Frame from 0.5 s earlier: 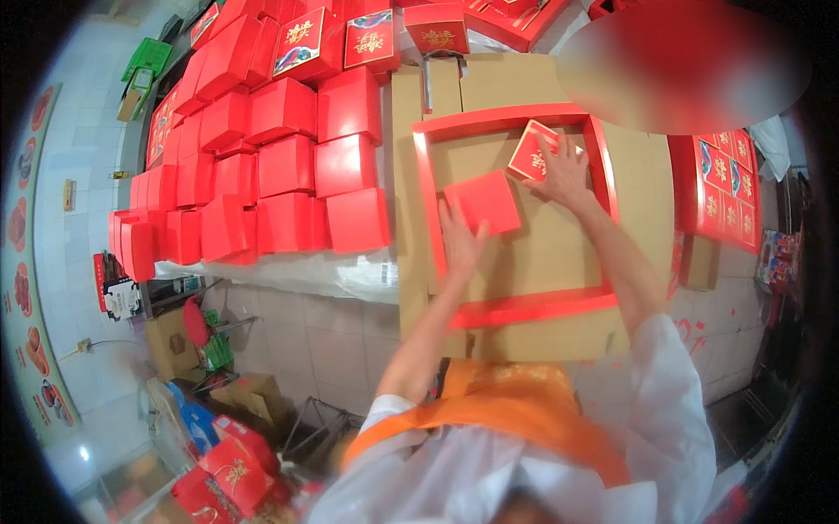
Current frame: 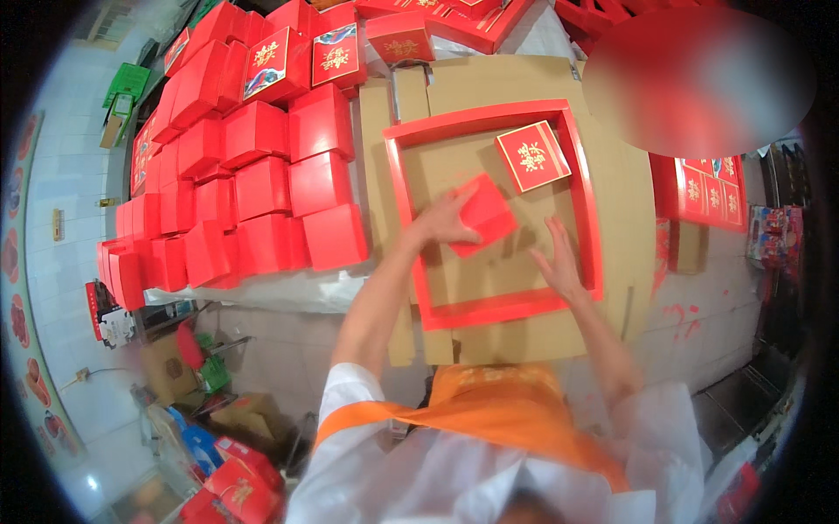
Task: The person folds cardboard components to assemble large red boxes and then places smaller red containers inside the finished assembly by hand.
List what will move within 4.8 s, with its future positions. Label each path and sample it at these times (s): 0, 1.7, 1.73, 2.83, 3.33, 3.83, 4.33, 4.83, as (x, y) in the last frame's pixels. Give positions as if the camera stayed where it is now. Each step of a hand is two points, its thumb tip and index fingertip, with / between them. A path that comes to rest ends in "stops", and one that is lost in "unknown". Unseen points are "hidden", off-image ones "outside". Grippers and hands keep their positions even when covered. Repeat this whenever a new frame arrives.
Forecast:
small square red box with gold characters: (477, 215) (490, 172) (488, 167) (486, 153) stops
small square red box with gold characters: (336, 237) (336, 237) (336, 237) (330, 241) (432, 255) (418, 194) (435, 161) (430, 164)
left hand: (478, 237)/(471, 190) (504, 194)/(473, 169) (498, 181)/(471, 164) (358, 252)/(309, 245) (377, 267)/(424, 248) (422, 211)/(390, 198) (420, 166)/(409, 166) (416, 168)/(399, 171)
right hand: (533, 251)/(551, 219) (575, 189)/(584, 173) (574, 190)/(583, 174) (576, 178)/(588, 182) (527, 220)/(526, 201) (483, 194)/(492, 169) (565, 186)/(581, 155) (566, 188)/(581, 157)

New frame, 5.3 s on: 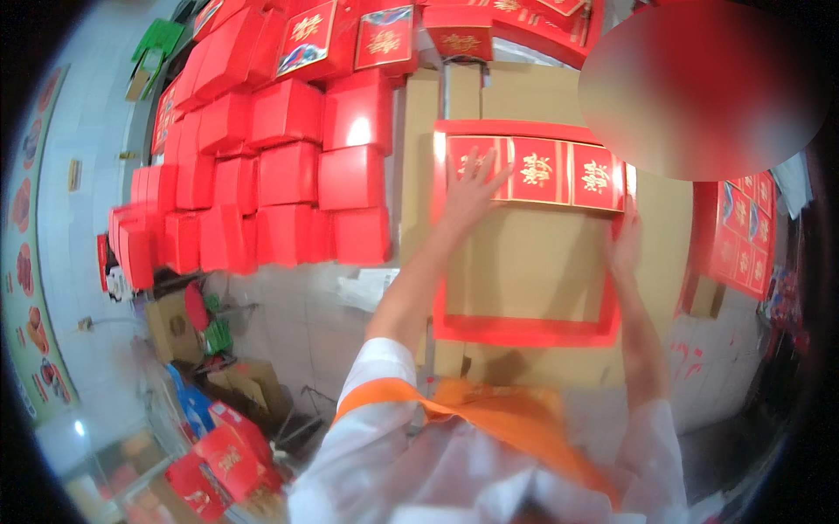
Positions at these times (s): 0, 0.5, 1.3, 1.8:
long red box with blue artwork: (385, 38) (385, 38) (459, 25) (572, 242)
left hand: (508, 204)/(513, 166) (451, 96)/(433, 88) (442, 77)/(460, 72) (533, 259)/(530, 252)

